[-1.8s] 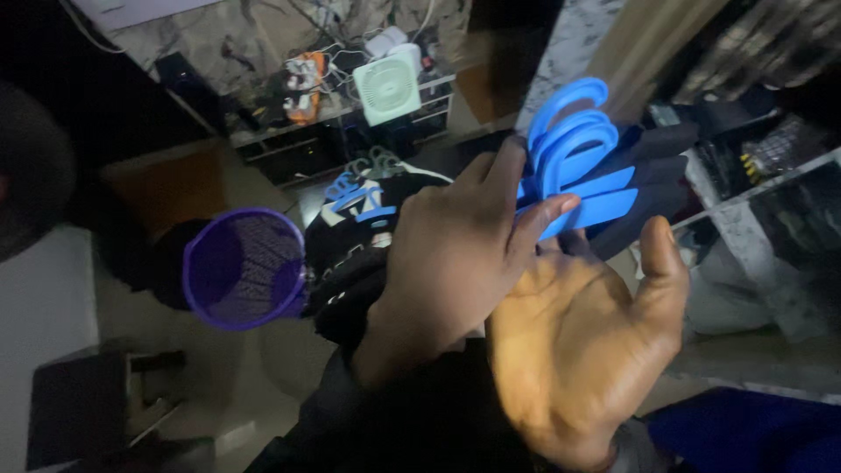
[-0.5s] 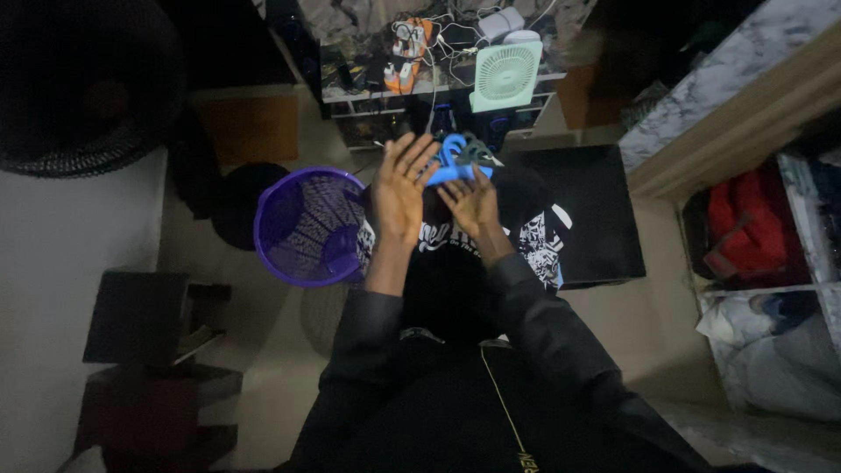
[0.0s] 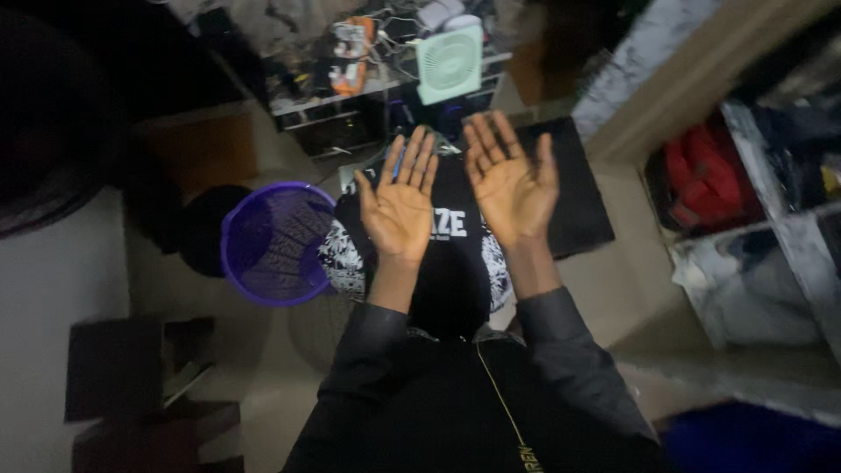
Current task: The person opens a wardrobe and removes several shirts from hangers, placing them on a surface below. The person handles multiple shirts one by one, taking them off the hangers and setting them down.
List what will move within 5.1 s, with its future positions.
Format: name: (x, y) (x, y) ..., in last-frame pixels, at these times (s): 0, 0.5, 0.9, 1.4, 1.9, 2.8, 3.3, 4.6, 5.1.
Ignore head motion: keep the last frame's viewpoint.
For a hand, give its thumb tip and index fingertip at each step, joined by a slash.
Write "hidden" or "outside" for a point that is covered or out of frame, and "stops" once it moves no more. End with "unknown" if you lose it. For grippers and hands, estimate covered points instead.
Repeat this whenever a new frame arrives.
left hand: (353, 169)/(403, 134) (571, 143)/(662, 112) (797, 155)/outside outside outside outside outside outside outside
right hand: (549, 136)/(496, 114) outside/(819, 153) outside outside outside outside outside outside outside

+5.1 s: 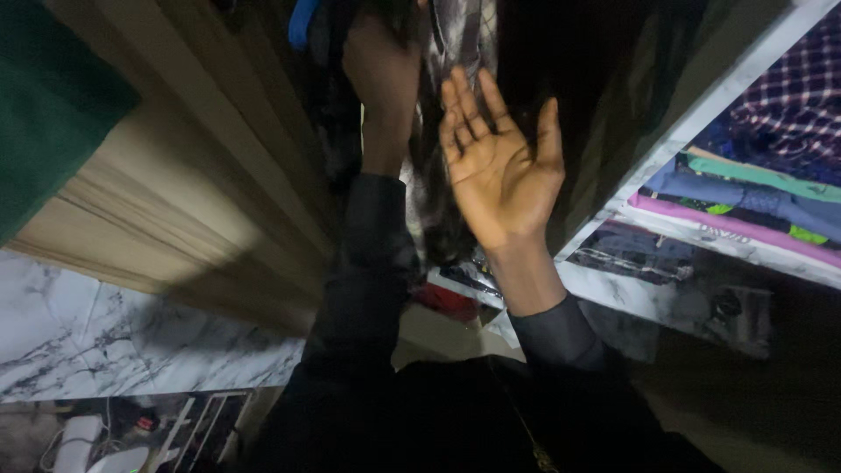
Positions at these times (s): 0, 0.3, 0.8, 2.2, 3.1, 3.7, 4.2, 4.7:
brown plaid shirt on blue hanger: (440, 105) (437, 119) (446, 126) (395, 324) outside outside outside outside
left hand: (418, 2)/(395, 12) (417, 5)/(394, 11) (399, 17)/(386, 11) (395, 392)/(366, 407) outside outside outside outside
right hand: (557, 104)/(479, 74) (562, 106)/(485, 71) (579, 119)/(504, 84) (530, 304)/(443, 261) outside outside outside outside

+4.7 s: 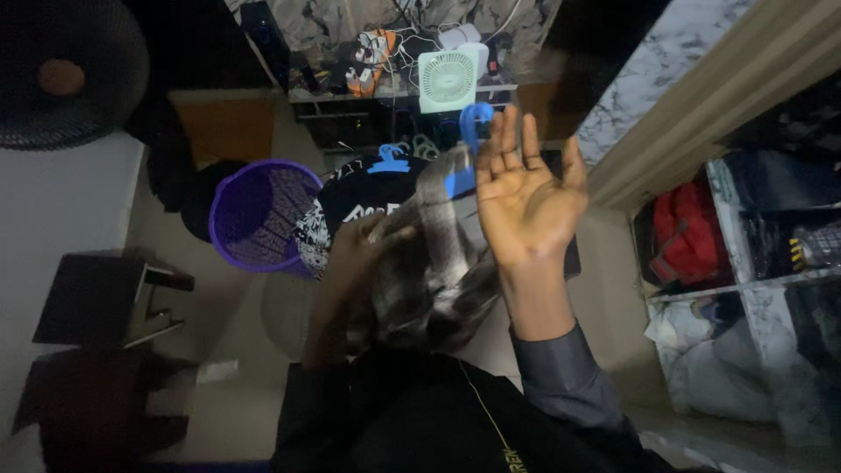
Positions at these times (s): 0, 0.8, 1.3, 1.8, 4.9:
brown plaid shirt on blue hanger: (434, 263) (403, 249) stops
left hand: (410, 232)/(409, 230) (364, 129)/(372, 121) (394, 78)/(481, 50) (568, 124)/(681, 110) unknown
right hand: (576, 137)/(528, 115) (495, 113)/(453, 99) (613, 175)/(563, 134) (832, 316)/(770, 226) outside

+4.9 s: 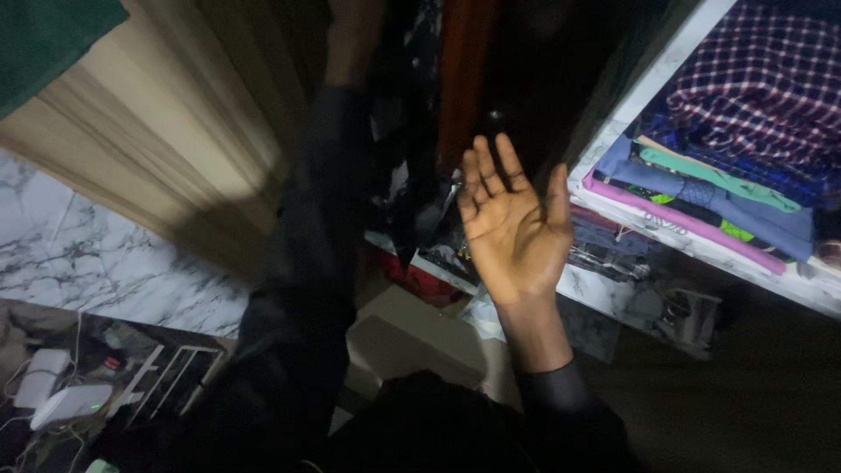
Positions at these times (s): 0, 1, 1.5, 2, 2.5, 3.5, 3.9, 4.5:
black and grey patterned shirt on blue hanger: hidden (430, 190) (386, 276) (348, 459) outside outside outside outside
right hand: (563, 168)/(499, 139) (484, 236)/(456, 204) (400, 404)/(367, 346) outside outside outside outside outside

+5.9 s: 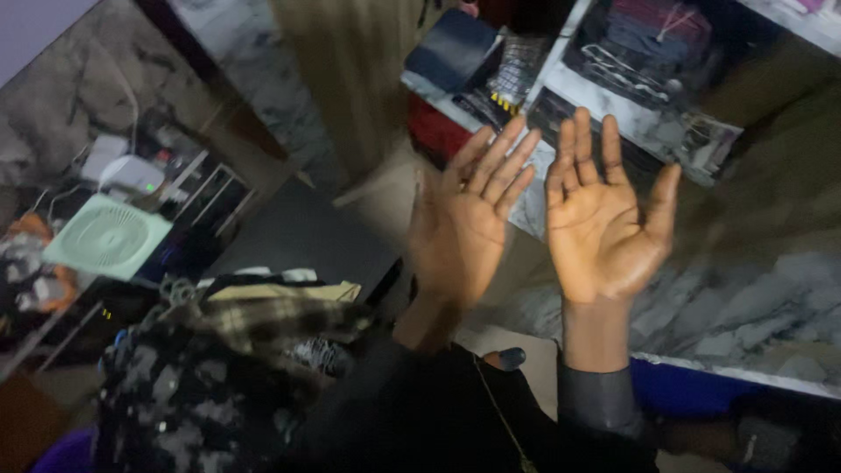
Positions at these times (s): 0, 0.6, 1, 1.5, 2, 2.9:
left hand: (417, 164)/(489, 123) outside outside outside outside outside
right hand: (681, 170)/(605, 120) outside outside outside (727, 46)/(717, 41) (719, 1)/outside

